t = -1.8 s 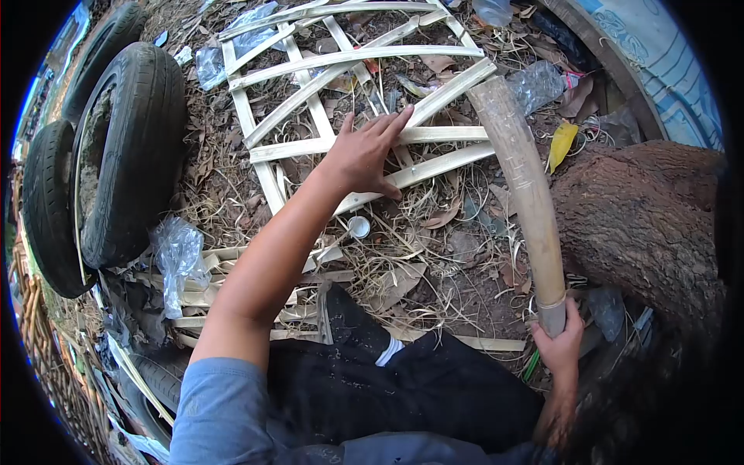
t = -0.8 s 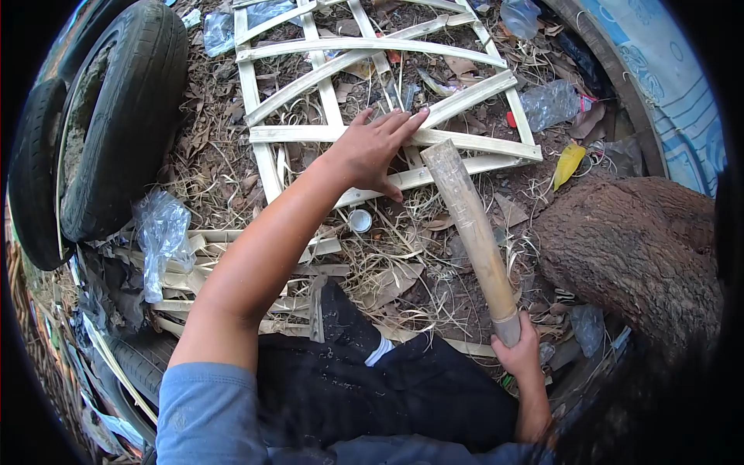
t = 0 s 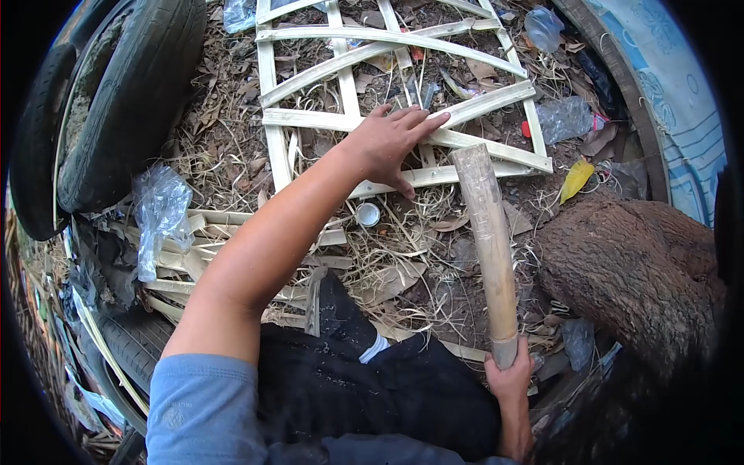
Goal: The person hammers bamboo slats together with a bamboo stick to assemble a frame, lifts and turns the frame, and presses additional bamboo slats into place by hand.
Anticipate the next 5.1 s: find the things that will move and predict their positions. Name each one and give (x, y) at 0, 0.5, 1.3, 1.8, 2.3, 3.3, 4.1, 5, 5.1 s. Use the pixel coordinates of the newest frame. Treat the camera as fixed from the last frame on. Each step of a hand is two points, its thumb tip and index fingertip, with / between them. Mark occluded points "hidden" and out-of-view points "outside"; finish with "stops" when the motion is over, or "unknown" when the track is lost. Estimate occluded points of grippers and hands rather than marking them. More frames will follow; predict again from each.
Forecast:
thick bamboo stick: (493, 248) (477, 251) (478, 249) (476, 245) (477, 241) (513, 230) (482, 240) (549, 232) (543, 234)
right hand: (488, 355)/(508, 339) (486, 354)/(505, 335) (484, 348)/(503, 330) (479, 342)/(500, 322) (477, 335)/(499, 315) (492, 330)/(514, 311) (479, 332)/(500, 311) (510, 343)/(531, 323) (507, 343)/(528, 324)

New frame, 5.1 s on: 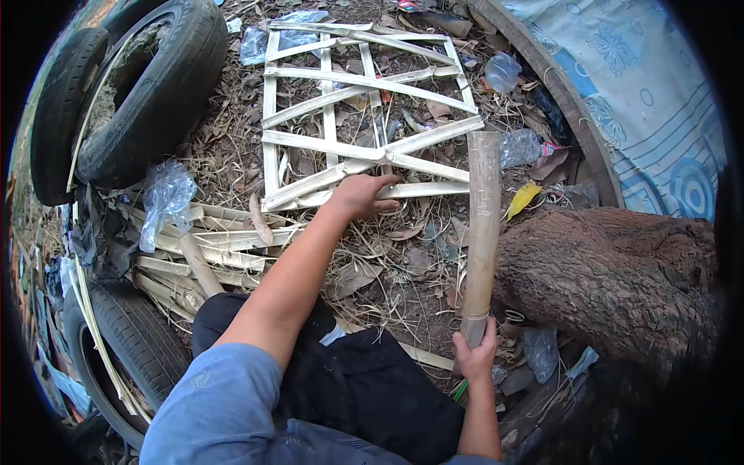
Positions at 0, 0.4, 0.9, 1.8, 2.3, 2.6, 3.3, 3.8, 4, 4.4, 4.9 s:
thick bamboo stick: (482, 238) (430, 252) (426, 255) (443, 252) (441, 247) (438, 247) (437, 251) (431, 256) (429, 253) (439, 249) (437, 250)
left hand: (398, 206)/(400, 177) (391, 192)/(388, 176) (387, 191)/(374, 175) stops
right hand: (454, 335)/(474, 319) (435, 335)/(453, 316) (433, 337)/(452, 318) (439, 342)/(459, 325) (436, 337)/(455, 320) stops

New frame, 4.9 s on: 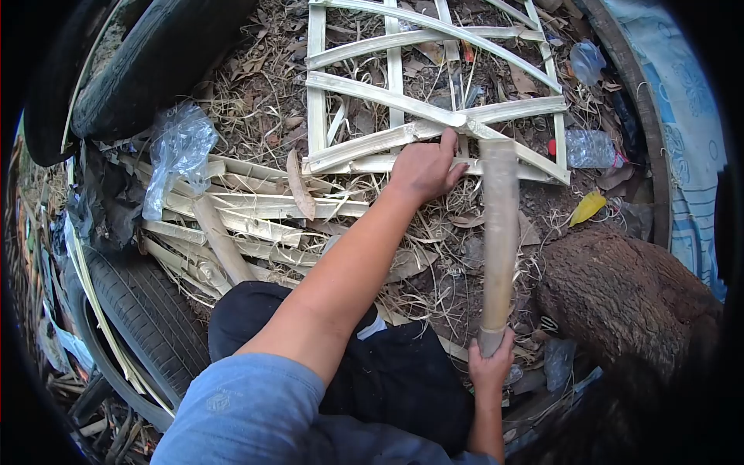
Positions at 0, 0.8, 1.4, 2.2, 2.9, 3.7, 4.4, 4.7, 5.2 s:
thick bamboo stick: (500, 246) (525, 246) (486, 247) (531, 242) (506, 245) (514, 245) (519, 245) (479, 248) (486, 245)

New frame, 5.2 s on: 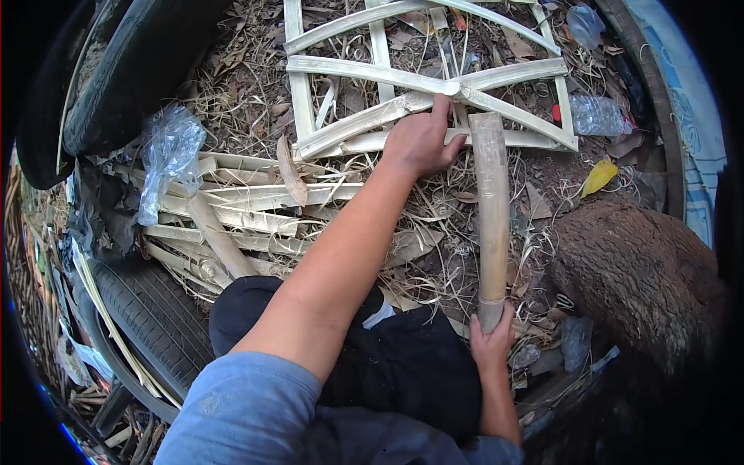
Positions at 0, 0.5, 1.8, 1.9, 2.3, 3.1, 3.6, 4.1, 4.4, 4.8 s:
thick bamboo stick: (494, 221) (500, 219) (545, 224) (493, 219) (507, 219) (498, 215) (545, 213) (579, 269) (558, 238) (512, 259)
left hand: (461, 139)/(441, 107) (463, 136)/(443, 104) (458, 137)/(439, 102) (461, 139)/(443, 104) (458, 137)/(441, 101) (460, 138)/(442, 111) (464, 165)/(444, 112) (449, 205)/(440, 135) (272, 437)/(271, 402) (269, 420)/(240, 386)
right hand: (476, 319)/(503, 299) (478, 317)/(505, 299) (476, 321)/(504, 304) (477, 321)/(504, 304) (475, 315)/(502, 298) (474, 315)/(500, 297) (490, 318)/(522, 302) (506, 388)/(538, 372) (523, 343)/(551, 332) (491, 349)/(519, 332)

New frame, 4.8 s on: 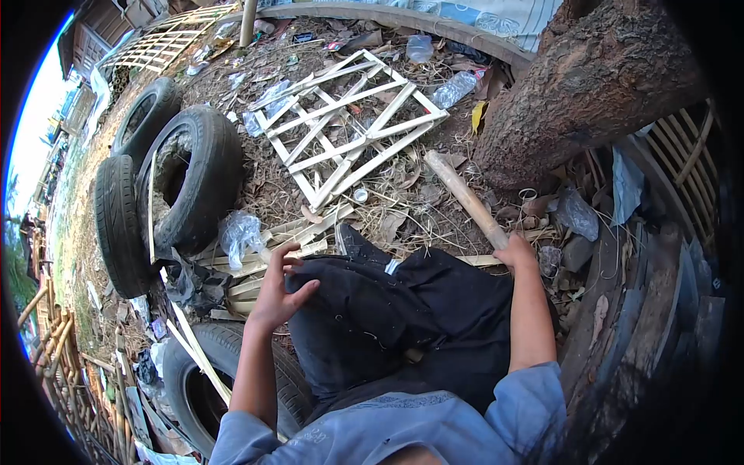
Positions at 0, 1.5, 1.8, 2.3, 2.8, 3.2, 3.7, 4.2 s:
bamboo lattice frame: (345, 121) (328, 75) (322, 71) (298, 61) (292, 70) (263, 95) (213, 149) (204, 140)
thin bamboo slat: (360, 129) (360, 129) (360, 129) (360, 129) (360, 129) (360, 129) (360, 129) (348, 117)
left hand: (318, 286)/(297, 246) (274, 134)/(271, 126) (255, 128)/(258, 130) (231, 78)/(234, 77) (255, 37)/(242, 50) (149, 88)/(152, 87) (130, 204)/(134, 199) (131, 182)/(138, 181)
right hand: (495, 257)/(511, 236) (480, 233)/(491, 222) (478, 234)/(490, 222) (447, 230)/(455, 219) (460, 237)/(467, 226) (467, 243)/(475, 227) (405, 200)/(412, 187) (380, 155)/(388, 150)

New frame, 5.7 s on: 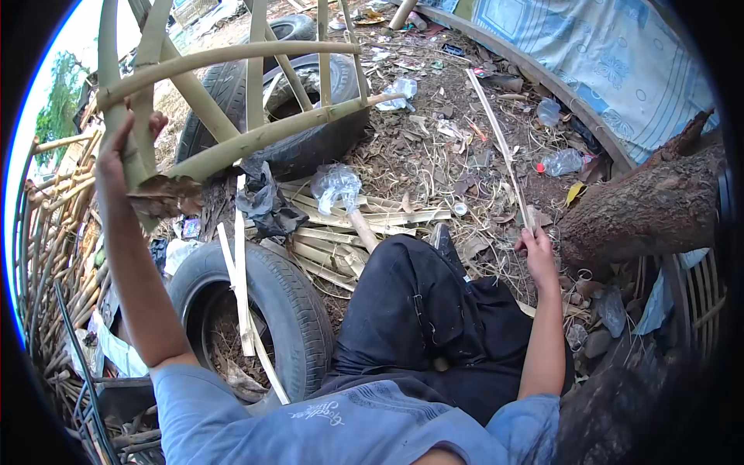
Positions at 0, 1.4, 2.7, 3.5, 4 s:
bamboo lattice frame: (238, 64) (376, 125) (497, 147) (483, 160) (482, 158)
thin bamboo slat: (503, 149) (526, 206) (516, 209) stops
left hand: (124, 120)/(138, 103) (342, 49)/(338, 56) (487, 129)/(464, 105) (401, 184)/(395, 173) (399, 191)/(392, 177)
right hand: (525, 228)/(520, 235) (525, 273)/(521, 280) (518, 205)/(530, 191) (529, 227)/(534, 220) (526, 224)/(533, 216)

